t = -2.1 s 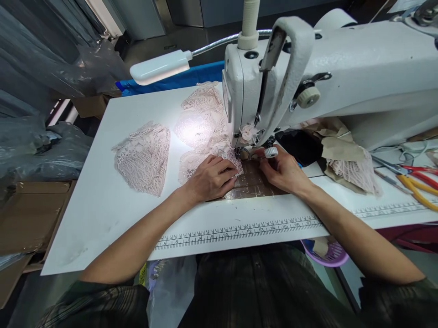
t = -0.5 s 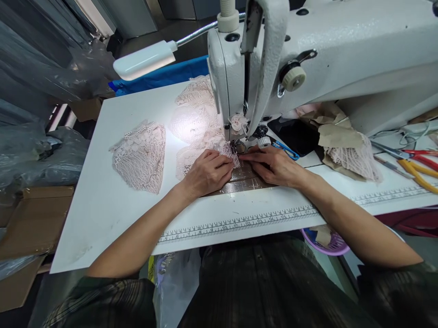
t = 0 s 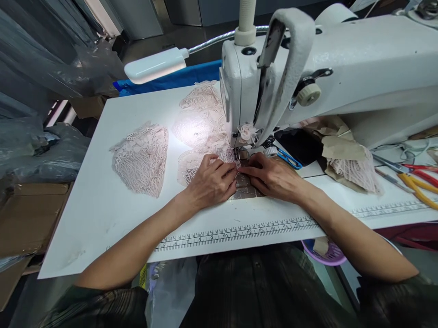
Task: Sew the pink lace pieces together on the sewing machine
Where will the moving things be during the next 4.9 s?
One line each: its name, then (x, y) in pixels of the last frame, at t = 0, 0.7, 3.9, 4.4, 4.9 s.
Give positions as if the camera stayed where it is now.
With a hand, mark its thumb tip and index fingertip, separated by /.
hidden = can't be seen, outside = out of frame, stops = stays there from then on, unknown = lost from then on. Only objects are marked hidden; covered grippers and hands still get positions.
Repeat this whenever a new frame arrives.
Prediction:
pink lace piece: (207, 164) (205, 157) (209, 149) stops
pink lace piece: (141, 159) (141, 159) (133, 170) (195, 196) (204, 208)
left hand: (236, 180)/(238, 174) (233, 181)/(235, 167) (168, 180)/(171, 181) (179, 173)/(184, 170) (211, 196)/(207, 194)

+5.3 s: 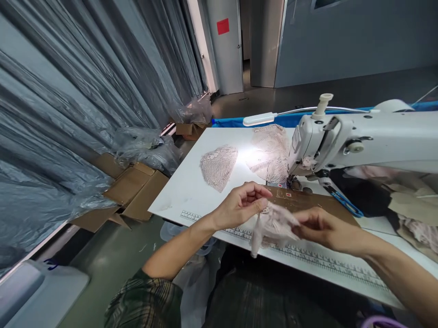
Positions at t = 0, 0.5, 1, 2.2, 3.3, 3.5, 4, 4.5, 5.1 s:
pink lace piece: (273, 167) (273, 167) hidden (273, 156) stops
pink lace piece: (272, 223) (258, 202) (261, 200) (259, 199) (260, 197) (260, 196) (260, 197) stops
left hand: (275, 206)/(272, 202) (259, 172)/(260, 168) unknown
right hand: (289, 234)/(287, 245) (289, 194)/(292, 201) (298, 184)/(298, 199) (300, 196)/(289, 188) (304, 198)/(290, 186) (304, 199)/(290, 187) (300, 202)/(285, 194) (298, 207)/(283, 199) (297, 207)/(284, 200)

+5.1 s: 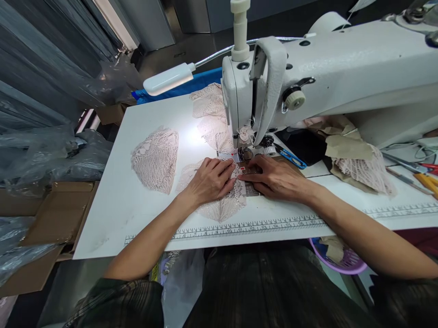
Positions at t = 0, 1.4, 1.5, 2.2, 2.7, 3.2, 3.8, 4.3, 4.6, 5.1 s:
pink lace piece: (215, 190) (213, 177) (213, 177) (214, 177) (213, 176) stops
left hand: (233, 180)/(235, 169) (236, 175)/(241, 163) (236, 175)/(241, 163) (235, 176)/(242, 164) (237, 174)/(241, 163) (238, 169)/(241, 156) (236, 165)/(235, 152) (240, 182)/(242, 181) (238, 175)/(239, 176) (242, 184)/(241, 182)
right hand: (253, 183)/(239, 179) (253, 179)/(239, 177) (254, 179)/(239, 177) (252, 180)/(240, 176) (253, 179)/(240, 175) (251, 174)/(240, 168) (261, 164)/(253, 160) (261, 164)/(252, 160) (260, 164)/(249, 161) (254, 175)/(240, 167)

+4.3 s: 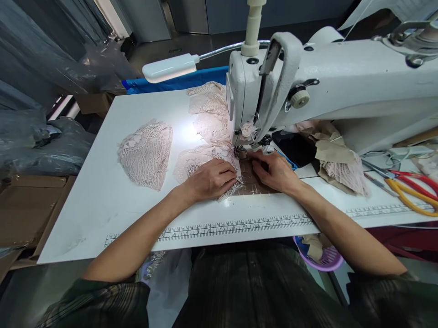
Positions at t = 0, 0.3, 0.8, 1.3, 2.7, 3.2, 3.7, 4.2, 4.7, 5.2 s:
pink lace piece: (207, 169) (209, 170) (209, 170) (210, 172) (208, 169) (206, 165) (206, 161) (204, 158) (203, 154) (202, 152)
left hand: (236, 180)/(236, 180) (234, 173)/(235, 174) (237, 182)/(236, 181) (235, 175)/(238, 174) (237, 189)/(238, 187) (235, 188)/(237, 180) (234, 181)/(237, 171) (233, 178)/(236, 167) (233, 173)/(235, 160) (232, 172)/(234, 157)
right hand: (256, 164)/(247, 160) (255, 164)/(244, 160) (248, 175)/(235, 166) (258, 162)/(247, 163) (249, 178)/(235, 173) (248, 175)/(235, 167) (247, 171)/(235, 160) (248, 172)/(237, 165) (251, 168)/(242, 163) (252, 156)/(253, 159)

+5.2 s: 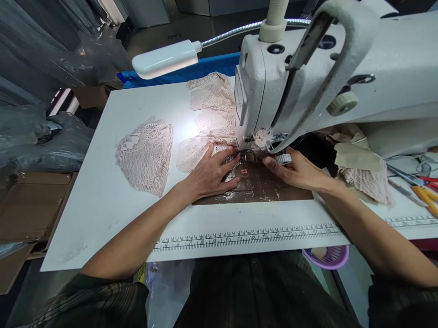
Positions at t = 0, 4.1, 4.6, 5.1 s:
pink lace piece: (206, 155) (201, 146) (204, 141) (207, 148)
left hand: (239, 177)/(241, 160) (227, 136)/(225, 125) (229, 136)/(219, 137) (188, 152)/(191, 149)

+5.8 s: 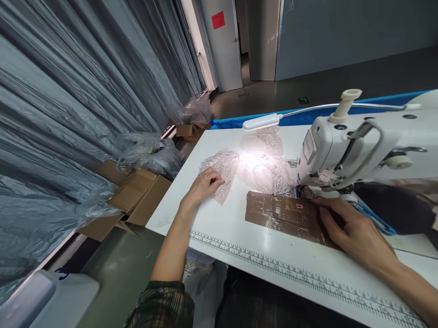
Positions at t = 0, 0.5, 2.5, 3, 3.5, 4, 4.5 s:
pink lace piece: (266, 173) (266, 173) (270, 159) (279, 159) stops
pink lace piece: (219, 174) (257, 210) (325, 223) (332, 228) (331, 233) (268, 235) (269, 224)
left hand: (222, 182)/(220, 186) (258, 203)/(259, 202) (284, 173)/(288, 173) (299, 232)/(308, 226) (296, 218)/(301, 217) (287, 201)/(283, 200) (293, 194)/(289, 188)
right hand: (321, 214)/(313, 205) (317, 216)/(307, 209) (333, 199)/(334, 209) (331, 207)/(322, 208) (320, 205)/(315, 209) (299, 213)/(292, 213) (303, 236)/(290, 218)

